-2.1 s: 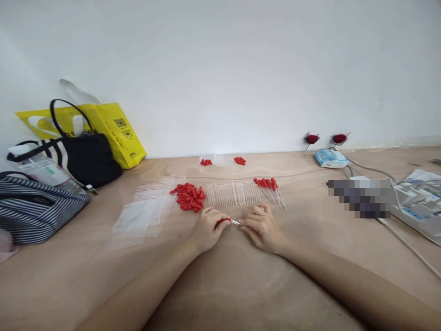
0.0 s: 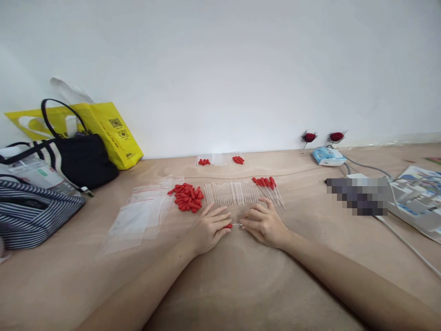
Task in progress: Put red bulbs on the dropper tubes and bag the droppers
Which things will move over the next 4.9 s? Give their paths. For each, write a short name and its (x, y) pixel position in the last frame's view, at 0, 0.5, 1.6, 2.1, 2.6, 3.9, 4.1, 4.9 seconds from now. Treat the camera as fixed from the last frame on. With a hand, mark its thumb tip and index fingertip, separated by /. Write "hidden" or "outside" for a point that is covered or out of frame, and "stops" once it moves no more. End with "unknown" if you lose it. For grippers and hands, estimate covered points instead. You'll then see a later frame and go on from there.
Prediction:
red rubber bulb: (229, 225) (253, 180) stops
clear glass dropper tube: (240, 225) (263, 191) hidden hidden hidden (262, 194) stops
red rubber bulb: hidden hidden hidden hidden (187, 206) (224, 219) (224, 220) (227, 226)
clear glass dropper tube: hidden hidden hidden hidden (248, 209) (238, 220) (237, 221) (238, 225)
left hand: (229, 229)/(234, 223) (225, 226)/(231, 206) (226, 226)/(232, 217) (201, 204)/(199, 198) (192, 206)/(192, 202) (227, 221)/(229, 221) (227, 220)/(230, 221) (230, 226)/(232, 229)
right hand: (243, 226)/(239, 225) (263, 193)/(262, 196) (255, 191)/(260, 194) (257, 190)/(257, 189) (255, 211)/(253, 212) (245, 223)/(240, 222) (244, 225)/(239, 225) (244, 226)/(239, 228)

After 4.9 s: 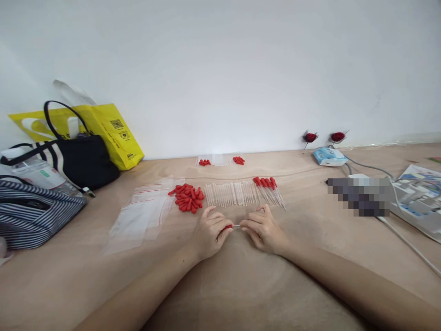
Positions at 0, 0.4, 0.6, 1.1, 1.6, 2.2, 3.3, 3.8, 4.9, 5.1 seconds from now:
red rubber bulb: (228, 227) (227, 227) (227, 228) (250, 186) (253, 181) stops
clear glass dropper tube: (238, 226) (238, 225) (238, 228) (258, 196) (257, 191) hidden hidden hidden (259, 195) (259, 195)
red rubber bulb: hidden hidden hidden hidden hidden (193, 208) (228, 223) (226, 223) (222, 217) (223, 219)
clear glass dropper tube: hidden hidden hidden hidden hidden hidden (255, 199) (261, 197) (235, 218) (235, 221)
left hand: (231, 227)/(233, 229) (232, 228)/(234, 228) (231, 229)/(232, 230) (220, 222)/(221, 209) (220, 222)/(221, 217) (200, 209)/(195, 202) (226, 227)/(229, 226) (227, 230)/(227, 224) (226, 219)/(229, 218) (226, 220)/(230, 220)
right hand: (245, 227)/(240, 228) (243, 226)/(238, 227) (242, 228)/(238, 227) (258, 198)/(258, 195) (258, 188)/(257, 190) (259, 192)/(260, 197) (262, 202)/(261, 205) (268, 199)/(266, 201) (243, 225)/(237, 223) (246, 225)/(236, 223)

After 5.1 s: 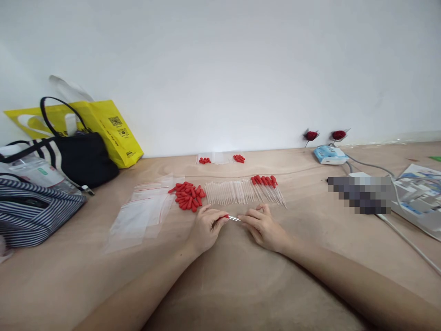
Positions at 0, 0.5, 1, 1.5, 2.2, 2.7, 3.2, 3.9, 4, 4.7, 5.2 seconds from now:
red rubber bulb: (224, 217) (230, 227) (227, 226) (231, 224) (254, 181) stops
clear glass dropper tube: (236, 219) (240, 225) (240, 226) (243, 225) (261, 190) (258, 190) stops
red rubber bulb: hidden hidden hidden hidden hidden hidden (198, 195) (206, 196) (216, 208) (227, 222) (227, 221)
left hand: (227, 218)/(230, 219) (232, 227)/(235, 230) (232, 228)/(235, 223) (231, 227)/(234, 226) (226, 223)/(228, 207) (227, 223)/(227, 217) (204, 198)/(199, 195) (206, 200)/(203, 200) (212, 210)/(210, 209) (227, 223)/(231, 221) (226, 222)/(231, 220)
right hand: (247, 223)/(237, 221) (250, 225)/(243, 228) (245, 226)/(241, 226) (246, 226)/(243, 226) (260, 186)/(260, 188) (257, 188)/(259, 193) (258, 192)/(257, 194) (255, 221)/(260, 222) (256, 222)/(260, 223) (248, 221)/(246, 222) (243, 220)/(242, 222)

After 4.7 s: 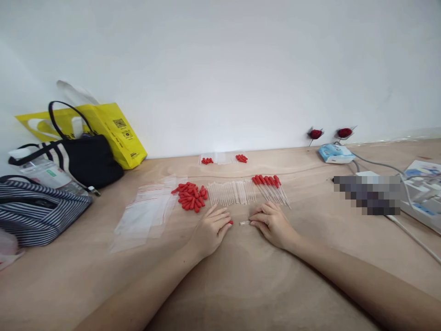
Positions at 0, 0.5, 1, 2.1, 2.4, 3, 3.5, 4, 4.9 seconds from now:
red rubber bulb: (230, 222) (230, 221) (229, 222) (228, 226) (227, 223) (254, 181) stops
clear glass dropper tube: (247, 222) (242, 221) (239, 225) (239, 226) (239, 223) (264, 192) (262, 193) hidden hidden
left hand: (230, 223)/(234, 222) (230, 222)/(235, 220) (231, 222)/(233, 223) (231, 227)/(233, 227) (229, 225)/(231, 218) (226, 224)/(227, 216) (225, 223)/(227, 217) (203, 203)/(200, 200) (203, 191)/(201, 193)
right hand: (252, 222)/(249, 222) (247, 221)/(245, 222) (245, 229)/(240, 228) (244, 226)/(241, 225) (249, 223)/(247, 223) (271, 193)/(270, 198) (267, 194)/(270, 201) (257, 189)/(258, 192) (252, 204)/(254, 205)

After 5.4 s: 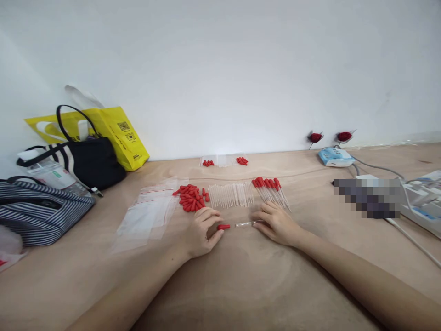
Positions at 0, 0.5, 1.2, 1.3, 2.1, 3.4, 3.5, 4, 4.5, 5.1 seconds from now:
red rubber bulb: (223, 227) (228, 221) (229, 218) (229, 218) (229, 228) (252, 183) stops
clear glass dropper tube: (246, 223) (245, 222) (240, 219) (239, 219) (239, 228) (256, 192) (255, 192) hidden hidden (258, 195)
clear glass dropper tube: hidden hidden hidden hidden hidden hidden hidden hidden (250, 202) (246, 221)
left hand: (222, 230)/(226, 224) (229, 223)/(233, 221) (229, 221)/(233, 220) (229, 220)/(233, 220) (233, 229)/(234, 232) (227, 224)/(228, 216) (226, 224)/(227, 217) (222, 217)/(218, 207) (210, 199)/(204, 197) (210, 202)/(208, 202)
right hand: (255, 225)/(252, 220) (251, 221)/(251, 224) (250, 222)/(244, 221) (249, 224)/(243, 223) (245, 228)/(240, 230) (256, 190)/(255, 192) (255, 190)/(255, 193) (251, 194)/(255, 199) (253, 206)/(255, 211) (257, 227)/(257, 223)

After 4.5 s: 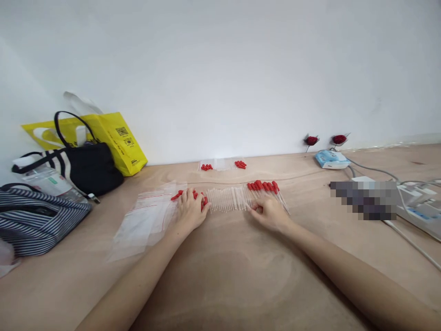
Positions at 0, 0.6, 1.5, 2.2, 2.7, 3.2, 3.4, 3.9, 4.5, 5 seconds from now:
red rubber bulb: (205, 200) (209, 201) (229, 224) (229, 224) (231, 234) (232, 235) (234, 228) (236, 212) (250, 186) (250, 186)
clear glass dropper tube: (249, 206) (246, 225) (248, 219) (240, 228) (242, 233) (242, 234) (248, 229) (251, 218) (256, 196) hidden
left hand: (209, 203)/(203, 201) (209, 206)/(208, 206) (230, 225)/(233, 225) (230, 226)/(233, 227) (234, 235)/(236, 239) (236, 237)/(238, 236) (234, 235)/(235, 224) (226, 224)/(229, 215) (227, 228)/(229, 229) (205, 201)/(201, 204)
right hand: (252, 209)/(254, 215) (257, 231)/(257, 227) (253, 222)/(252, 224) (248, 233)/(241, 231) (252, 233)/(245, 235) (249, 233)/(243, 235) (252, 230)/(247, 231) (255, 219)/(254, 221) (258, 194)/(259, 196) (252, 195)/(253, 199)

